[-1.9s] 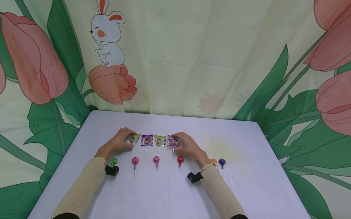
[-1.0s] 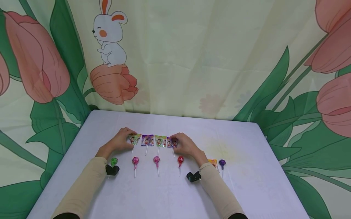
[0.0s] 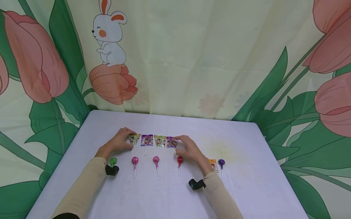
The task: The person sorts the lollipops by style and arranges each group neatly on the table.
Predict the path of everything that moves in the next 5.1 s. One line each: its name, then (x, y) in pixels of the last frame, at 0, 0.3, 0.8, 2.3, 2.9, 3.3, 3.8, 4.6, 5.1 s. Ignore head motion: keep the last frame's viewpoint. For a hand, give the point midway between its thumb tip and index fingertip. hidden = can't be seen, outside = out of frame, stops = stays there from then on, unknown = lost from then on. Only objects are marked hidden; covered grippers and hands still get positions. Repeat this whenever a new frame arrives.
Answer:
right hand: (176, 145) (178, 147) (181, 151) (199, 158) (205, 161) (209, 164) (212, 167) stops

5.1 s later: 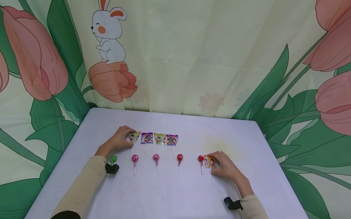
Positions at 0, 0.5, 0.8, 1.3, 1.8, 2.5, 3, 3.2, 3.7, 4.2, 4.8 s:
orange flat-wrapped lollipop: (210, 162) (209, 161) (209, 158) (208, 152) (204, 149) (199, 146) (195, 145) (193, 144) (188, 142) stops
right hand: (213, 163) (212, 162) (212, 159) (210, 154) (206, 151) (201, 148) (197, 146) (195, 145) (190, 143) (188, 142) (187, 143)

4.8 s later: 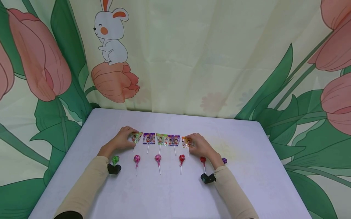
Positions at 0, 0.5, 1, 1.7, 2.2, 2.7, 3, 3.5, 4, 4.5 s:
left hand: (138, 139) (138, 139) (137, 138) (129, 137) (125, 141) (119, 147) (118, 150) (115, 154) (116, 155) (118, 157)
right hand: (190, 144) (190, 143) (188, 143) (186, 144) (182, 147) (175, 148) (170, 149) (163, 153) (152, 155) (142, 159)

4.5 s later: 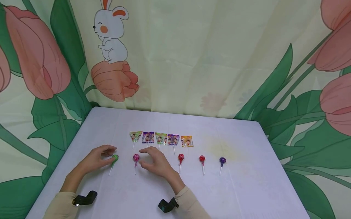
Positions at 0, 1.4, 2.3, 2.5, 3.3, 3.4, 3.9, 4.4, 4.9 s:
green round lollipop: (115, 158) (115, 158) (129, 155) stops
left hand: (116, 156) (117, 159) (131, 156) stops
right hand: (141, 158) (136, 159) (137, 161) (137, 160) (137, 156) (138, 155) (139, 156) (144, 156) (153, 156)

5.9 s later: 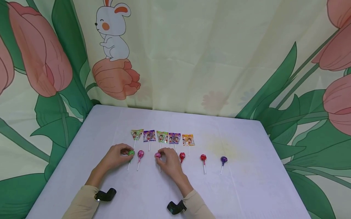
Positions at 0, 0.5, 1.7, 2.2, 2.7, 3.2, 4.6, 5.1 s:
pink round lollipop: (157, 156) (158, 156) (150, 155) stops
right hand: (159, 156) (159, 156) (150, 155) (151, 155) (154, 154) (162, 155) (182, 155) (183, 156)

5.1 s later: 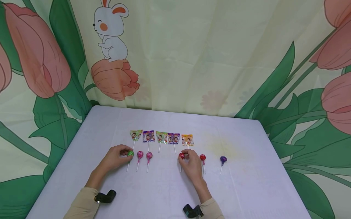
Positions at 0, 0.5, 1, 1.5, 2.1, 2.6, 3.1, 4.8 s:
red round lollipop: (182, 156) (181, 155) (179, 155) (175, 155) (168, 155) (161, 156) stops
right hand: (182, 156) (182, 155) (180, 154) (175, 154) (167, 156) (161, 156) (158, 157) (173, 157)

